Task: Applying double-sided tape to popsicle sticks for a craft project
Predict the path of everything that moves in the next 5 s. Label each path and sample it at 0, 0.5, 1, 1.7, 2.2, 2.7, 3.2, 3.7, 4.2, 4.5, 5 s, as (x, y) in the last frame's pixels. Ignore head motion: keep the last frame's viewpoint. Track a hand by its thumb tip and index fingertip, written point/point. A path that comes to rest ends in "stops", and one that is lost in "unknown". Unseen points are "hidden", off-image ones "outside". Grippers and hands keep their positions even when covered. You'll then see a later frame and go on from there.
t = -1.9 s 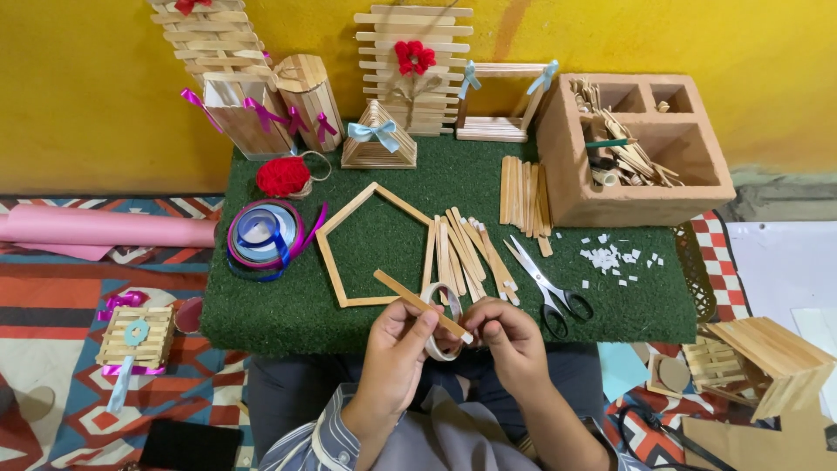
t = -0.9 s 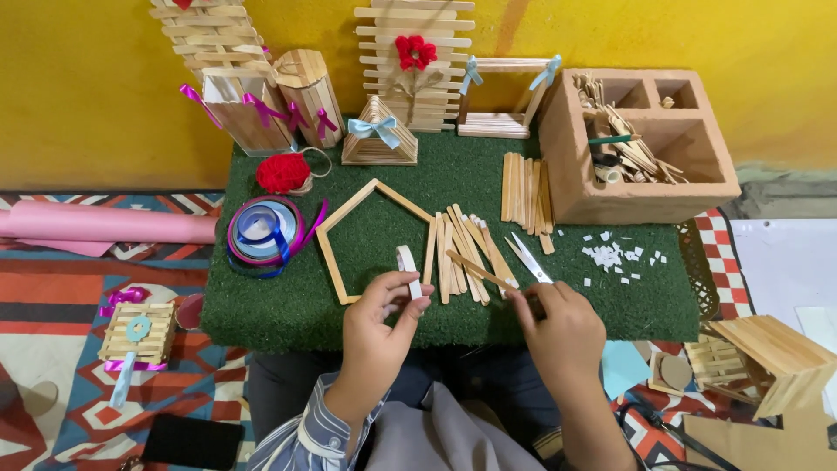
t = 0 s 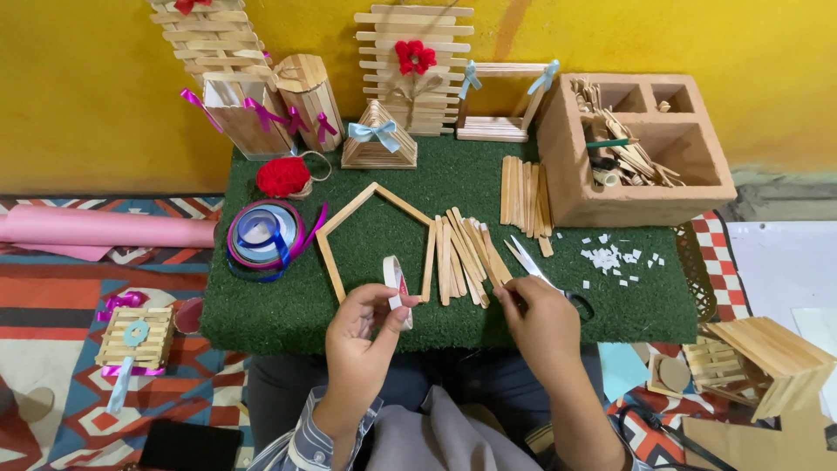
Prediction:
roll of white double-sided tape: (398, 292) (399, 295) (400, 295) (402, 297) (401, 301) (407, 304) (400, 296) (414, 311) (424, 327) (427, 327) (437, 318)
black-handled scissors: (541, 279) (541, 279) (541, 279) (541, 279) (541, 279) (541, 279) (553, 294) (536, 338) (470, 335) (471, 334) (480, 331)
wooden popsicle stick with taped ends: (496, 260) (514, 251) (518, 269) stops
wooden popsicle stick with taped ends: hidden hidden (438, 256) (488, 258) (488, 279) (471, 284) stops
left hand: (406, 314)/(396, 292) (409, 317)/(399, 295) (409, 317)/(401, 295) (412, 319)/(404, 296) (409, 317)/(403, 293) (413, 321)/(407, 291) (405, 312)/(398, 284) (415, 317)/(417, 292) (423, 339)/(433, 314) (427, 341)/(437, 317) (432, 340)/(442, 328)
right hand: (500, 292)/(509, 298) (510, 285)/(515, 292) (458, 292)/(464, 287) (508, 295)/(509, 286) (506, 311)/(510, 314) (510, 300)/(523, 317) (581, 337)/(574, 302) (525, 386)/(539, 326) (487, 378)/(484, 331) (485, 381)/(482, 332) (506, 350)/(496, 316)

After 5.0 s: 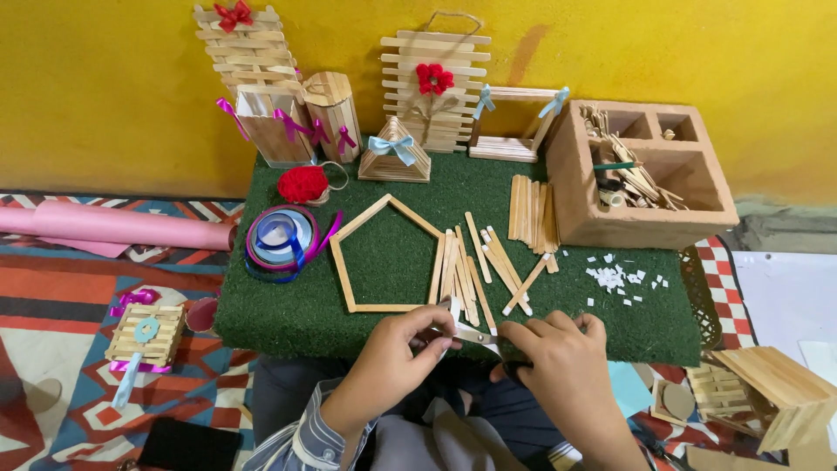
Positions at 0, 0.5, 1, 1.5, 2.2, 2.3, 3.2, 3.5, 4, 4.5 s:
roll of white double-sided tape: (449, 327) (437, 310) (434, 307) (453, 334) (399, 256) (399, 257) (385, 245) stops
black-handled scissors: (490, 341) (560, 314) (572, 305) (575, 315) stops
left hand: (443, 348)/(454, 337) (434, 321)/(435, 293) (430, 314)/(428, 288) (454, 337)/(456, 304) (420, 293)/(431, 281) (419, 289)/(429, 277) (401, 282)/(412, 263) (403, 283)/(414, 262) (405, 286)/(419, 260) (408, 280)/(419, 258)
right hand: (514, 363)/(506, 329) (546, 353)/(576, 320) (576, 352)/(593, 338) (464, 316)/(462, 308) (504, 279)/(511, 246) (501, 278)/(511, 243) (485, 281)/(498, 244) (480, 280)/(495, 244) (478, 283)/(489, 242) (475, 275)/(486, 241)

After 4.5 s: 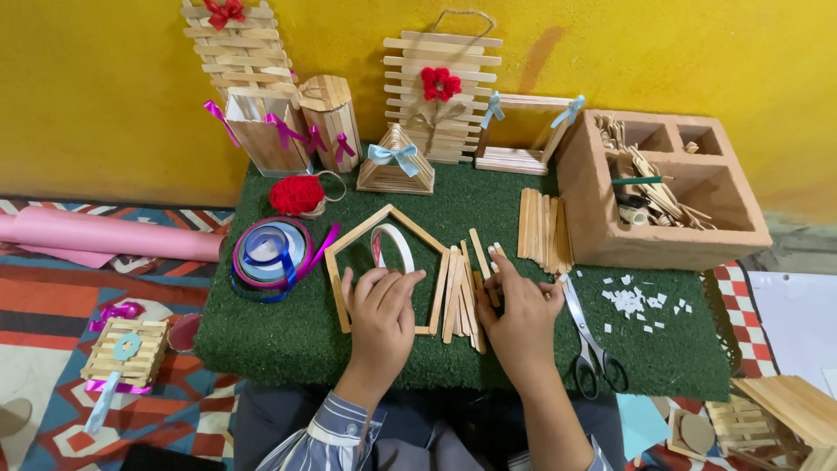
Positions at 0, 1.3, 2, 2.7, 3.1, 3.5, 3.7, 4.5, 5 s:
roll of white double-sided tape: (391, 256) (405, 275) stops
wooden popsicle stick with taped ends: (485, 304) (491, 322) (482, 276) (478, 274) (478, 276) (480, 276) (479, 277) (489, 287) (495, 314)
left hand: (409, 296)/(422, 272) (421, 302)/(419, 273) (478, 297)/(484, 274) (475, 297)/(482, 274) (477, 298)/(485, 275) (477, 300)/(485, 279) (478, 300)/(486, 278) (485, 308)/(500, 287) (495, 327)/(510, 314)
right hand: (482, 291)/(494, 254) (505, 302)/(540, 266) (500, 273)/(498, 270) (496, 266)/(490, 262) (496, 271)/(488, 263) (497, 269)/(489, 266) (494, 272)/(491, 265) (503, 287)/(510, 279) (514, 310)/(513, 310)

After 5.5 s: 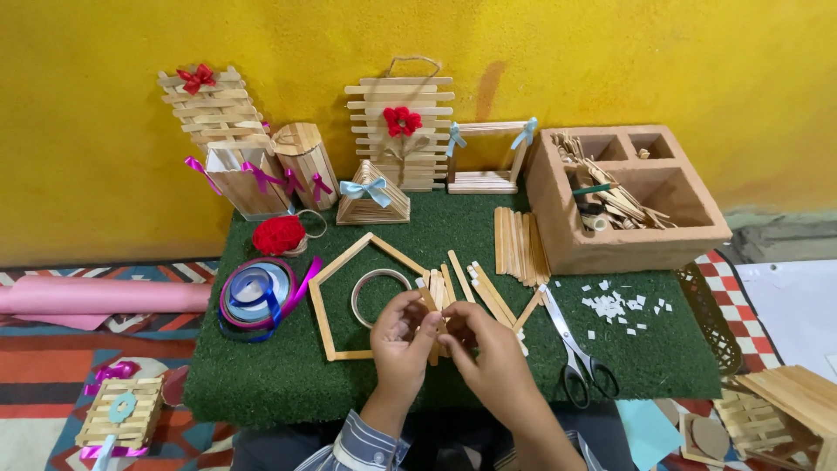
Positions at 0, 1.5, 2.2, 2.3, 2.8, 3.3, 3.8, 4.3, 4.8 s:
roll of white double-sided tape: (382, 300) (376, 300) (386, 307) (382, 310) (394, 318) (394, 316) (401, 317) stops
black-handled scissors: (572, 347) (583, 349) (466, 320) (450, 329) (451, 345) (449, 339) (445, 342) stops
wooden popsicle stick with taped ends: (433, 311) (494, 303) stops
left hand: (438, 319)/(425, 296) (389, 323)/(372, 289) (391, 329)/(385, 319) (387, 329)/(383, 308) (393, 351)/(399, 314) (399, 348)/(402, 328) (400, 352)/(406, 328) (405, 354)/(408, 339) (403, 360)/(410, 344)
right hand: (443, 342)/(441, 318) (609, 398)/(601, 365) (481, 365)/(473, 320) (461, 373)/(466, 327) (468, 381)/(462, 339) (475, 363)/(463, 329) (487, 356)/(464, 330) (468, 359)/(458, 334) (486, 366)/(468, 335)

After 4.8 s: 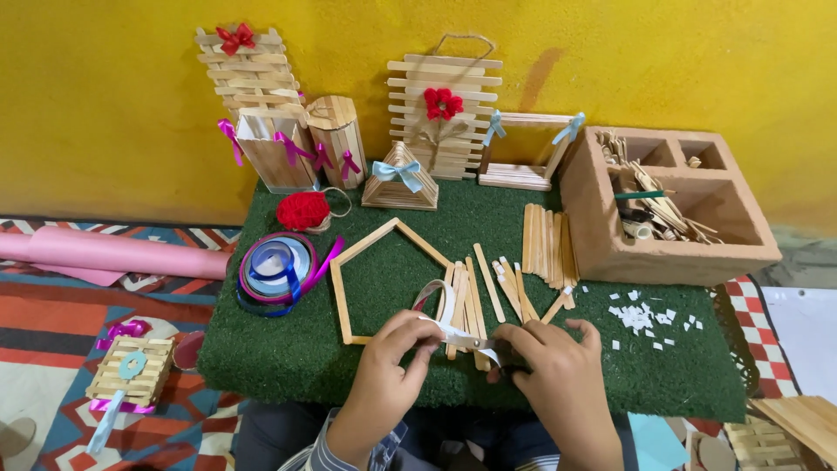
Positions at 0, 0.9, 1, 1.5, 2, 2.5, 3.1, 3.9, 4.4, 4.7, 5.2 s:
roll of white double-sided tape: (433, 310) (416, 296) (415, 296) (412, 296) (418, 298) (455, 318) (442, 319) (429, 312) (422, 316) stops
black-handled scissors: (480, 344) (624, 362) (615, 358) (609, 360) (608, 351) (597, 348) stops
pale wooden popsicle stick: (489, 283) (489, 283) (489, 283) (489, 283) (489, 283) (489, 283) (493, 285) (433, 348) (410, 337) (419, 343) (420, 343)
left hand: (433, 353)/(442, 338) (426, 332)/(418, 319) (426, 332)/(418, 318) (423, 332)/(414, 318) (426, 334)/(413, 319) (460, 362)/(461, 347) (452, 356)/(430, 316) (467, 363)/(462, 341) (440, 343)/(432, 326) (449, 348)/(444, 336) (452, 349)/(445, 337)
right hand: (515, 368)/(500, 335) (594, 386)/(638, 386) (588, 386)/(624, 375) (579, 385)/(620, 383) (568, 371)/(624, 366) (537, 355)/(537, 334) (503, 329)/(506, 318) (472, 361)/(487, 342) (467, 354)/(469, 358) (464, 359)/(469, 360) (463, 360)/(468, 359)

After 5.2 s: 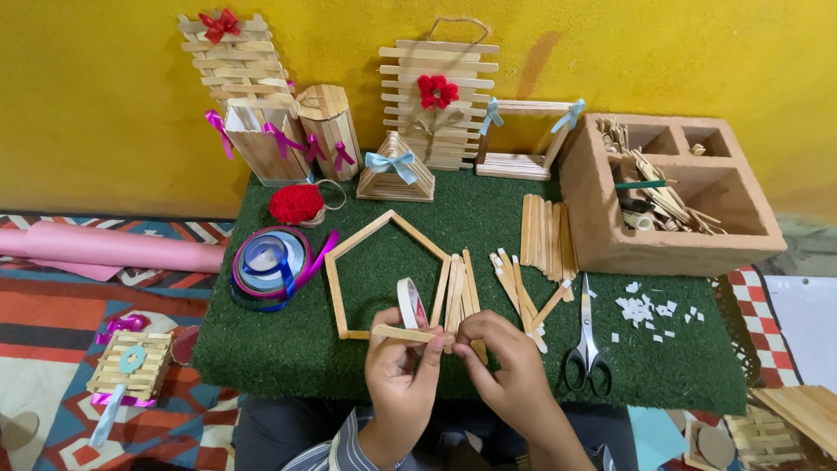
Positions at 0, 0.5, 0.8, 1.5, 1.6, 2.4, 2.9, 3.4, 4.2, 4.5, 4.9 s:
roll of white double-sided tape: (412, 310) (422, 314) (419, 313) (430, 310) (439, 312) (425, 301) (415, 301) (413, 300) (425, 309) stops
black-handled scissors: (586, 338) (586, 338) (586, 338) (586, 338) (586, 338) (595, 335) (610, 342) (622, 329) (477, 345) stops
pale wooden popsicle stick: (413, 335) (421, 344) (411, 327) (487, 294) stops
left hand: (444, 340)/(438, 329) (454, 348)/(446, 336) (442, 340)/(441, 331) (454, 347)/(444, 300) (460, 354)/(456, 307) (432, 330)/(423, 309) (424, 329)/(415, 308) (425, 328)/(414, 304) (438, 354)/(445, 331) stops
right hand: (457, 351)/(461, 350) (459, 351)/(469, 353) (467, 348)/(465, 327) (499, 331)/(497, 319) (478, 352)/(469, 323) (586, 372)/(601, 349) (622, 387)/(624, 367) (601, 393)/(620, 332) (522, 368)/(503, 335) (520, 363)/(500, 334) (521, 360)/(503, 344)

